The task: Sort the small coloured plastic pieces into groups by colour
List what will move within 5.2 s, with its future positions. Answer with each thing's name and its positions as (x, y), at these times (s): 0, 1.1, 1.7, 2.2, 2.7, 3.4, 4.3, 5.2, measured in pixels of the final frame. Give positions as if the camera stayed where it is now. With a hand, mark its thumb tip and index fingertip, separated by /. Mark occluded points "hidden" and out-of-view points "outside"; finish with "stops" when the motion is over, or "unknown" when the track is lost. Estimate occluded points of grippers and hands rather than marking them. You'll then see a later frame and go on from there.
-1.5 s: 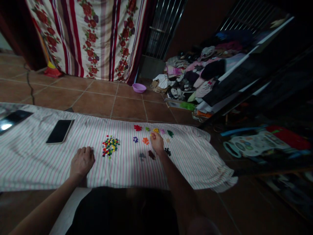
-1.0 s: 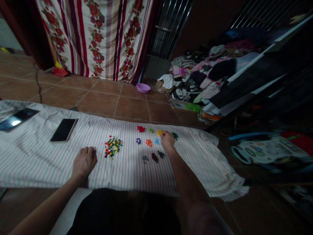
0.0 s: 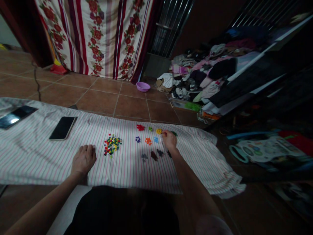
small yellow plastic piece: hidden hidden hidden hidden (116, 145) (117, 148) (140, 143) (162, 131)
left hand: (94, 150)/(93, 151) (93, 150)/(94, 150) (91, 151)/(93, 151) (91, 151)/(93, 150) (91, 151)/(93, 150) (91, 153)/(92, 152) (101, 168)/(94, 157) (106, 176)/(96, 158)
right hand: (165, 134)/(162, 133) (118, 150)/(115, 149) (118, 150)/(116, 149) (118, 150)/(116, 148) (118, 148)/(116, 148) (117, 149)/(116, 148) (139, 144)/(138, 142) (163, 132)/(162, 131)

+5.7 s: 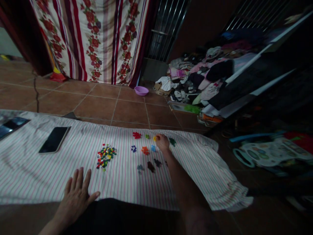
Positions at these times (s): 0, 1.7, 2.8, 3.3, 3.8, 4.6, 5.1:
small yellow plastic piece: hidden hidden (116, 151) (150, 141) (157, 140) stops
right hand: (158, 138)/(156, 138) (111, 158)/(107, 156) (117, 153)/(116, 152) (151, 143)/(148, 141) (158, 142)/(155, 141) stops

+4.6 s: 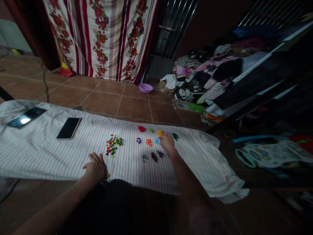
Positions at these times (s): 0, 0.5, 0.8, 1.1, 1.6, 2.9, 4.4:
small beige plastic piece: hidden hidden hidden hidden hidden (148, 141) (173, 144)
right hand: (162, 139)/(158, 139) (161, 138)/(158, 137) (144, 135)/(140, 134) (128, 141)/(123, 141) (124, 142)/(122, 142) (149, 141)/(148, 138) (176, 148)/(173, 145)

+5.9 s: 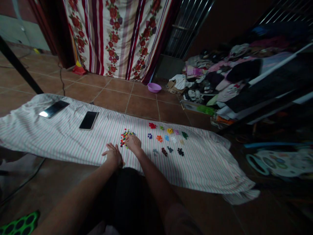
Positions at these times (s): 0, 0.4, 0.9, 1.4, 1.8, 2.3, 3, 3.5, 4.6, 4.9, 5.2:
small beige plastic piece: hidden (127, 136) (145, 138) (183, 144) (186, 144) (184, 142) hidden hidden hidden hidden hidden
right hand: (127, 140)/(126, 141) (127, 139)/(126, 139) (146, 140)/(144, 138) (185, 147)/(183, 144) (188, 146)/(186, 144) (186, 145)/(183, 143) (164, 137)/(162, 134) (132, 139)/(131, 133) (121, 138)/(123, 129) (120, 132)/(122, 126) (116, 139)/(116, 132)

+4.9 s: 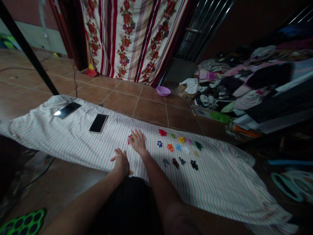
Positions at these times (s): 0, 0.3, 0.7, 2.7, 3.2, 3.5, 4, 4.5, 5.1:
right hand: (129, 138)/(131, 131) (125, 145)/(125, 137) (129, 146)/(136, 138) (141, 147)/(141, 141) (146, 151)/(145, 144) (146, 152)/(144, 145) (146, 151)/(144, 145) (146, 152)/(144, 145) (146, 154)/(143, 146)

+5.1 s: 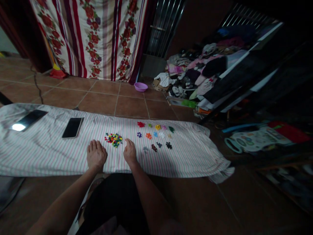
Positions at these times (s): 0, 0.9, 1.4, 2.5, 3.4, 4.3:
pile of mixed coloured plastic pieces: (114, 139) (114, 139) (114, 139) (125, 138) (122, 140) (120, 140)
left hand: (103, 148)/(97, 141) (104, 147)/(102, 140) (108, 143)/(103, 136) (123, 142)/(125, 139) (117, 146)/(115, 138) (115, 145)/(115, 140)
right hand: (127, 147)/(124, 140) (125, 142)/(122, 138) (128, 141)/(125, 136) (128, 142)/(125, 135) (129, 142)/(125, 138) (131, 138)/(131, 137)

